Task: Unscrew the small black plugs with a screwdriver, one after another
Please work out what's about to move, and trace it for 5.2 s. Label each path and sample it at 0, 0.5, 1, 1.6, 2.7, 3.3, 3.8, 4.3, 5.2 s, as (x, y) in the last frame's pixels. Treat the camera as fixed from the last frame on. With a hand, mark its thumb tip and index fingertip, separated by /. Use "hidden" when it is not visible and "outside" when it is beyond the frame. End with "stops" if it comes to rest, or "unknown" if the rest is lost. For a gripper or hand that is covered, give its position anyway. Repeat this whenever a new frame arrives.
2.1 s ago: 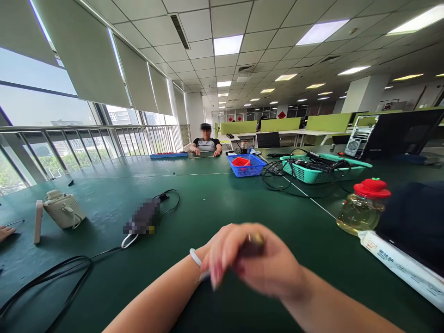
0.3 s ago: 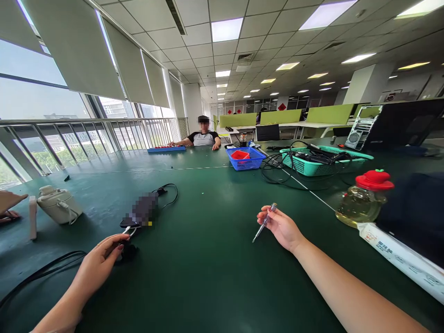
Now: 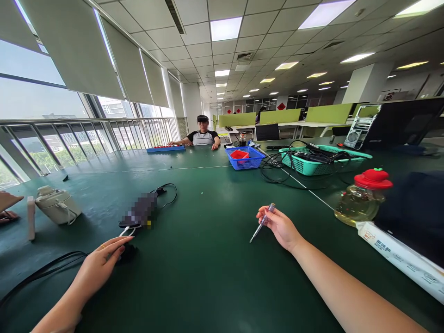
left hand: (125, 246)/(131, 238) (126, 248)/(133, 238) (122, 244)/(128, 240) (123, 243)/(126, 235) (131, 242)/(133, 237) (137, 245)/(138, 239) (113, 253)/(118, 239) (116, 267)/(118, 258) (136, 245)/(134, 235)

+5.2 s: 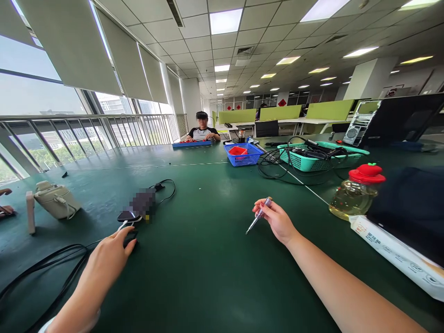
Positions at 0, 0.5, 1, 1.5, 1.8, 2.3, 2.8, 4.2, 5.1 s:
slim clear-handled screwdriver: (259, 216) (259, 215) (255, 210) (245, 215) (244, 215) (243, 215) (243, 220) (247, 217) (247, 218)
small black plug: (130, 240) (133, 243) (209, 212) (228, 216) stops
left hand: (134, 238)/(131, 229) (136, 241)/(132, 236) (207, 214)/(214, 202) (232, 222)/(232, 204) (232, 219)/(233, 211) stops
right hand: (260, 202)/(256, 205) (259, 202)/(255, 205) (256, 203)/(255, 199) (248, 216)/(244, 215) (247, 216)/(244, 216) (245, 217)/(240, 217) (240, 221)/(234, 220) (246, 216)/(243, 217) (246, 217)/(243, 219)

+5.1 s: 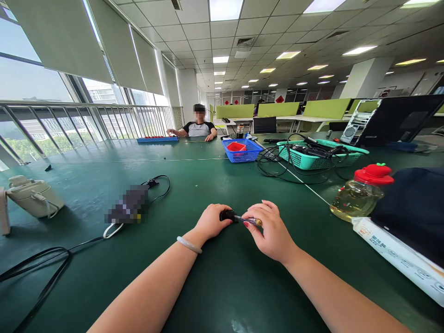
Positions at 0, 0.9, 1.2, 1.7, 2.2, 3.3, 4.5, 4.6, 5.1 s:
slim clear-handled screwdriver: (248, 220) (252, 220) (254, 214) (254, 217) (253, 216) (240, 229) (253, 218) stops
right hand: (247, 219)/(243, 221) (249, 217)/(244, 220) (254, 213)/(250, 214) (254, 215)/(250, 218) (251, 216)/(249, 220) (239, 229)/(233, 232) (249, 216)/(248, 219) stops

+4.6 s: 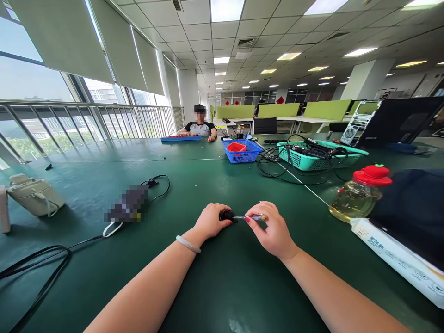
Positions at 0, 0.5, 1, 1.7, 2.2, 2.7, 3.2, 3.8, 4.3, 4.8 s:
slim clear-handled screwdriver: (252, 217) (249, 219) (250, 218) (256, 210) (257, 210) (255, 209) (255, 209) (254, 210) stops
small black plug: (227, 216) (227, 217) (228, 216) (228, 219) (229, 220) (230, 223) stops
left hand: (230, 222)/(232, 211) (232, 223)/(233, 210) (236, 225)/(231, 213) (232, 224)/(235, 212) (234, 225)/(235, 217) (236, 233)/(235, 221) (238, 241)/(234, 224) stops
right hand: (248, 216)/(248, 219) (247, 217)/(245, 220) (246, 217)/(245, 219) (254, 206)/(254, 211) (256, 204)/(256, 208) (256, 203)/(263, 194) (263, 199)/(261, 191) (264, 198)/(264, 191) (258, 200)/(259, 195) (258, 201)/(260, 200)

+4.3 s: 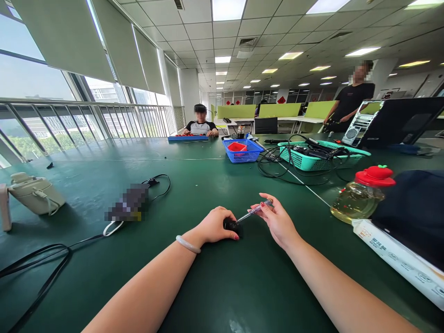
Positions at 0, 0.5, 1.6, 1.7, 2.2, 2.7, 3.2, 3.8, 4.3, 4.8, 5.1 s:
slim clear-handled screwdriver: (254, 211) (255, 213) (252, 217) (252, 217) (257, 209) (251, 214) (253, 212) (251, 211) (244, 220) (247, 214) (249, 213)
left hand: (239, 240)/(236, 225) (239, 240)/(237, 224) (236, 229)/(239, 217) (235, 227)/(239, 216) (231, 228)/(238, 214) (233, 229)/(237, 213) stops
right hand: (259, 201)/(260, 195) (259, 201)/(261, 200) (259, 203)/(259, 204) (261, 202)/(260, 202) (262, 202)/(261, 198) (251, 213)/(245, 205) (253, 211)/(248, 205) (254, 210)/(249, 206) (249, 221)/(241, 214) (251, 214)/(246, 211) (251, 212)/(247, 207)

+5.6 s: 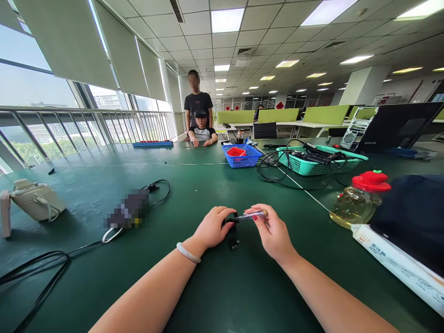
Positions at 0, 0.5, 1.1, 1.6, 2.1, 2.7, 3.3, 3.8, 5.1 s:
slim clear-handled screwdriver: (250, 216) (263, 215) (264, 216) (262, 218) (258, 219) (257, 217) (258, 219) stops
small black plug: (230, 220) (231, 225) (229, 226) (233, 230) (233, 228) (232, 226) (226, 224) (160, 246) (77, 272)
black plug insert with metal prongs: (234, 243) (234, 243) (234, 243) (234, 236) hidden hidden hidden hidden (96, 254)
left hand: (232, 223)/(237, 212) (220, 218)/(226, 215) (236, 229)/(236, 215) (239, 241)/(241, 222) (238, 236)/(241, 221) (240, 234)/(238, 222) (230, 229)/(232, 221) (164, 250)/(169, 238) (87, 269)/(82, 264)
right hand: (255, 214)/(252, 208) (269, 207)/(268, 198) (267, 207)/(265, 199) (264, 208)/(262, 201) (256, 216)/(251, 206) (256, 215)/(251, 205) (257, 214)/(253, 204) stops

